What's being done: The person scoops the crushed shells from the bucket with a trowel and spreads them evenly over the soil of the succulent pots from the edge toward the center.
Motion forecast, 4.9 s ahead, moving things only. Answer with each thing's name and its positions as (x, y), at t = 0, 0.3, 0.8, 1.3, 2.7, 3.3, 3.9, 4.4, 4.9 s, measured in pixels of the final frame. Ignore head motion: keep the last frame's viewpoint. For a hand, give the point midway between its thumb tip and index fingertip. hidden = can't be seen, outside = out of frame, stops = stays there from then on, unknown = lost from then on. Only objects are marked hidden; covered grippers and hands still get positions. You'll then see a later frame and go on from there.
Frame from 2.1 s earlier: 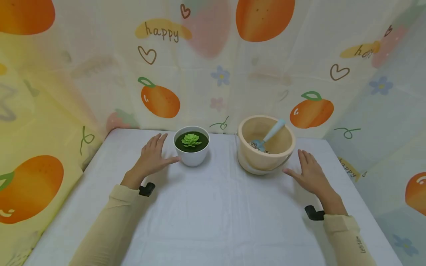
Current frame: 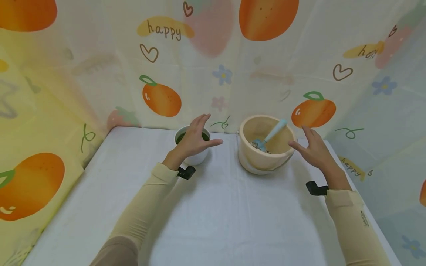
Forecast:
left hand: (212, 127) (218, 129) (227, 131) (234, 134) (244, 135) stops
right hand: (291, 133) (290, 132) (286, 129) (284, 127) (277, 121) (277, 122) (265, 125) (265, 124) (269, 130)

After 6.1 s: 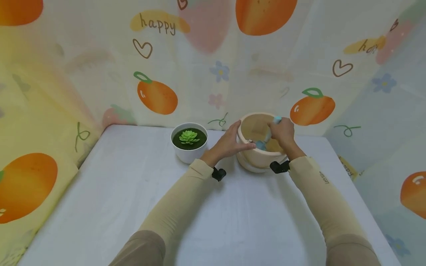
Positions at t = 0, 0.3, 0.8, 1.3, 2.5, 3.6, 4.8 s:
light blue trowel: (268, 137) (264, 134) (259, 131) (262, 135) (268, 130) (278, 127) (284, 125)
scoop of crushed shells: hidden hidden hidden hidden (250, 134) (256, 132) (262, 128)
right hand: (266, 125) (264, 123) (258, 121) (262, 124) (279, 116) (289, 112) (298, 113)

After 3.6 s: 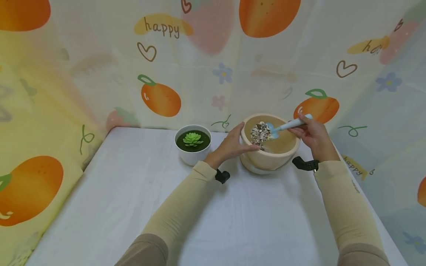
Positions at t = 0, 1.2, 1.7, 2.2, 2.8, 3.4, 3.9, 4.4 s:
light blue trowel: (282, 128) (288, 126) (285, 125) (283, 123) (278, 122) (267, 120) (255, 122) (244, 124)
scoop of crushed shells: (260, 133) (265, 129) (262, 129) (260, 127) (255, 125) (243, 123) (232, 125) (222, 127)
right hand: (293, 114) (302, 114) (300, 113) (300, 111) (294, 109) (282, 107) (270, 109) (260, 110)

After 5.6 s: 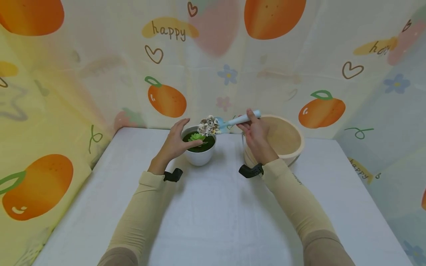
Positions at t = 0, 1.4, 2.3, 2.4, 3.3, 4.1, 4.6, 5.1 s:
light blue trowel: (229, 123) (218, 128) (215, 129) (215, 129) (214, 131) stops
scoop of crushed shells: (208, 126) (198, 134) (197, 136) (196, 135) (194, 137) stops
left hand: (192, 130) (188, 138) (188, 139) (189, 139) (188, 140) stops
right hand: (244, 110) (231, 116) (225, 116) (225, 116) (225, 118) (223, 118) stops

